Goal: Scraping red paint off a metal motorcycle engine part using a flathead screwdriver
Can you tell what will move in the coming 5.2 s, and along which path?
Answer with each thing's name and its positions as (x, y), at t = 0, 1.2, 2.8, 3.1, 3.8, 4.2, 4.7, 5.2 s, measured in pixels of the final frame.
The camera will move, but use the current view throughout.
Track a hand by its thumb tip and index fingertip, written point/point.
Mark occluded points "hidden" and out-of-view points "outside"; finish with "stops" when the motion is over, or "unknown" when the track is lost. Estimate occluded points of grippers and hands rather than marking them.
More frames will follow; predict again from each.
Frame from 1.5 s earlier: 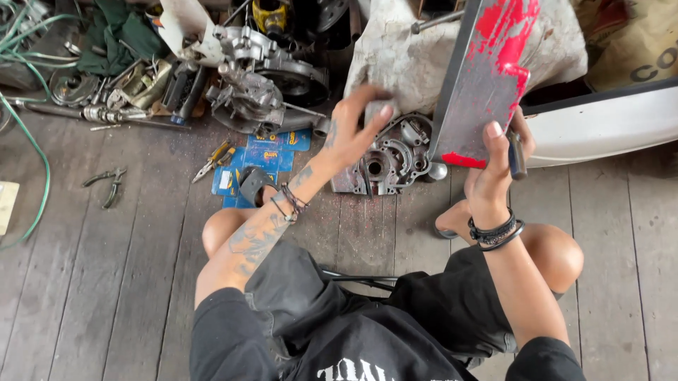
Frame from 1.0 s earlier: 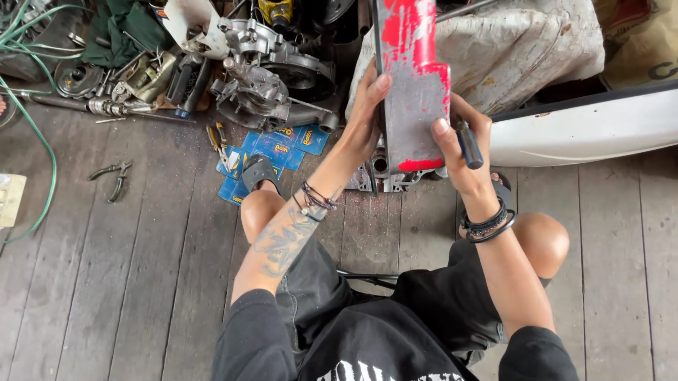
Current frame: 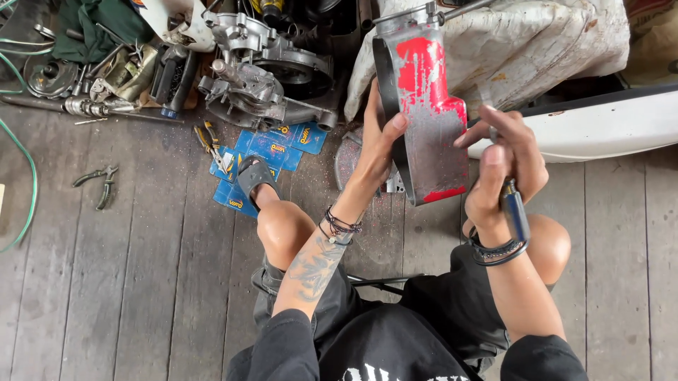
metal engine cover with patchy red paint: (423, 109) (478, 87) (338, 105) (326, 105) (298, 111) (298, 112) (297, 112) (324, 123)
flathead screwdriver with dark blue handle: (505, 180) (523, 139) (468, 160) (470, 173) (479, 216) (455, 337) (458, 340) (511, 261)
left hand: (418, 110)/(382, 64) (279, 262)/(273, 268) (305, 94)/(334, 80) (293, 101)/(325, 80) (264, 106)/(303, 83) (264, 98)/(303, 78) (263, 99)/(303, 75) (288, 112)/(329, 83)
right hand: (494, 146)/(481, 110) (509, 127)/(515, 103) (456, 155)/(438, 153) (489, 213)/(487, 212) (501, 235)/(501, 237) (473, 352)/(502, 329) (485, 361)/(503, 342) (424, 245)/(463, 175)

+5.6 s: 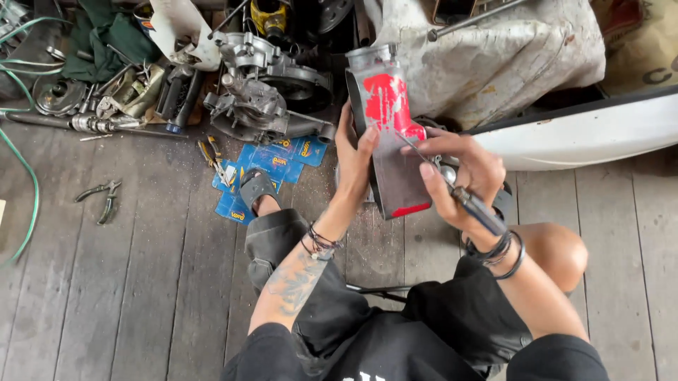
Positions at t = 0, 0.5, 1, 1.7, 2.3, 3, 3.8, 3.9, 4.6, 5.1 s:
flathead screwdriver with dark blue handle: (453, 188) (442, 201) (435, 203) (428, 195) (430, 194) (432, 188) (441, 179) stops
left hand: (386, 128)/(356, 95) (372, 133)/(352, 93) (366, 135)/(353, 93) (373, 138)/(350, 99) (372, 131)/(353, 98) (374, 128)/(358, 98) (385, 127)/(364, 104) (386, 126)/(363, 105) (382, 123)/(369, 106) (384, 115)/(364, 100)
right hand: (415, 164)/(419, 146) (419, 174)/(409, 152) (403, 163)/(413, 170) (405, 157)/(411, 170) (408, 152)/(413, 166) (407, 143)/(412, 157) (415, 133)/(422, 148) (416, 131)/(422, 147) (415, 138)/(422, 156) (413, 141)/(422, 157)

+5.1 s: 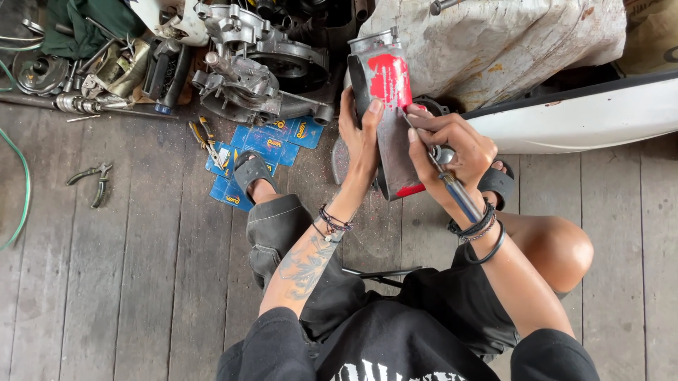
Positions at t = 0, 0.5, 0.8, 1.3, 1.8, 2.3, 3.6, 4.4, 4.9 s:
metal engine cover with patchy red paint: (390, 111) (388, 111) (389, 109) (392, 111) (394, 112) (397, 113) (399, 122) stops
flathead screwdriver with dark blue handle: (441, 174) (435, 171) (440, 168) (443, 169) (441, 169) (449, 156) (458, 171) (462, 170) (468, 170)
left hand: (379, 98)/(358, 80) (378, 98)/(364, 84) (381, 99)/(355, 83) (385, 98)/(362, 84) (390, 96)/(366, 86) (398, 100)/(360, 84) (389, 97)/(384, 90) (391, 96)/(382, 85) (385, 100)/(383, 92)
right hand: (409, 130)/(419, 148) (410, 121)/(416, 139) (413, 121)/(419, 137) (414, 121)/(422, 138) (414, 122)/(424, 140) (425, 110)/(430, 129) (422, 129)/(436, 146) (426, 126)/(436, 141) (422, 133)/(434, 146)

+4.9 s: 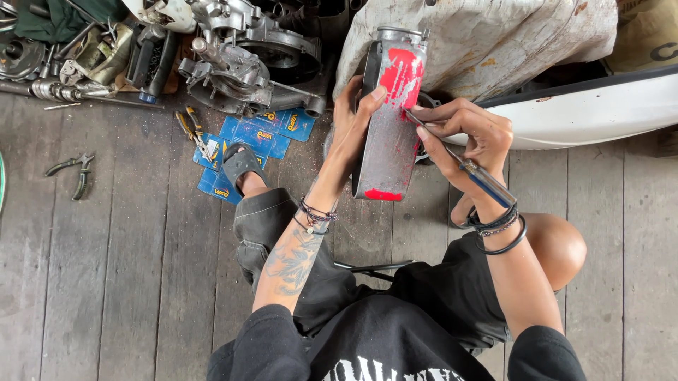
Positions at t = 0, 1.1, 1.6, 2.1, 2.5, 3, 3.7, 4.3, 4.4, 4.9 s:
flathead screwdriver with dark blue handle: (463, 163) (436, 170) (440, 172) (454, 178) (454, 179) (443, 177) (448, 178) (451, 183) (453, 180) (449, 178)
left hand: (380, 90)/(377, 83) (379, 89)/(371, 75) (376, 87)/(371, 77) (376, 89)/(376, 78) (375, 89)/(371, 73) (381, 90)/(369, 74) (389, 96)/(364, 77) (385, 89)/(372, 75) (381, 90)/(373, 76) (391, 85)/(373, 69)
right hand: (417, 124)/(429, 138) (414, 120)/(424, 146) (413, 126)/(426, 150) (418, 133)/(435, 154) (417, 136)/(435, 158) (415, 131)/(428, 155) (417, 132)/(423, 147) (416, 137)/(424, 152) (416, 139)/(424, 154) (421, 131)/(428, 145)

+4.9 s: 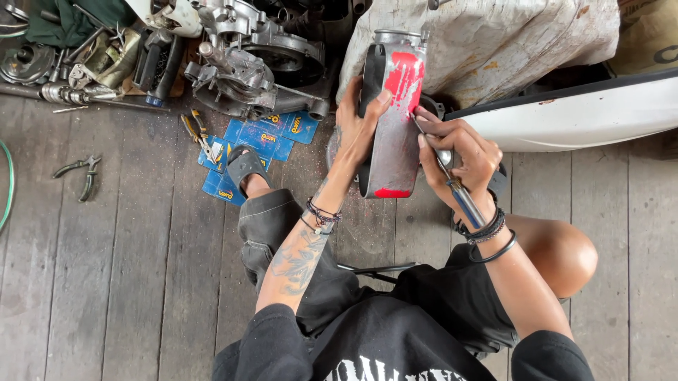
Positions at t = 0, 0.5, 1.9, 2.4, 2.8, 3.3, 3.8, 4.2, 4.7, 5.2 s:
metal engine cover with patchy red paint: (395, 114) (391, 111) (378, 101) (392, 108) (462, 93) (534, 81) (487, 104) (488, 102) (509, 104) (550, 93)
flathead screwdriver with dark blue handle: (449, 179) (446, 178) (533, 154) (493, 154) (508, 137) (567, 132) (524, 147) (526, 148) (545, 150) (578, 155)
left hand: (393, 88)/(375, 72) (388, 87)/(365, 74) (352, 100)/(353, 73) (364, 102)/(358, 63) (434, 89)/(403, 1) (472, 229)/(505, 147) (481, 138)/(496, 96) (467, 218)/(488, 156) (482, 205)/(500, 128) (440, 196)/(453, 199)
right hand: (422, 132)/(429, 146) (416, 135)/(423, 148) (522, 114)/(516, 127) (473, 121)/(458, 100) (483, 134)/(466, 86) (549, 118)/(536, 100) (507, 144)/(505, 98) (508, 140)/(511, 101) (526, 141)/(514, 107) (569, 134)/(556, 112)

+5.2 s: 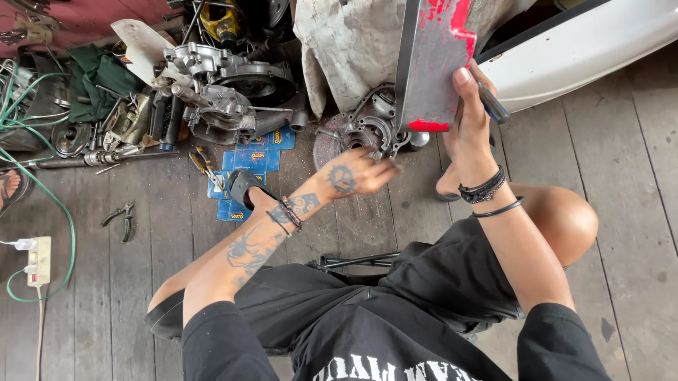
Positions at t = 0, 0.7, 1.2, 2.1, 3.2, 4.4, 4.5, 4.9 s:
metal engine cover with patchy red paint: (436, 44) (341, 65) (293, 50) (313, 52) (313, 53) (329, 59) stops
flathead screwdriver with dark blue handle: (483, 93) (406, 105) (417, 64) (343, 147) (353, 141) (370, 143) stops
left hand: (388, 166)/(399, 166) (317, 90)/(310, 51) (263, 84)/(288, 39) (288, 84)/(282, 27) (288, 87)/(282, 31) (308, 82)/(297, 34) stops
right hand: (459, 75)/(457, 60) (383, 86)/(382, 63) (402, 47)/(395, 36) (319, 117)/(332, 119) (327, 113)/(342, 126) (339, 121)/(349, 132) (341, 113)/(353, 129) (342, 108)/(352, 125)

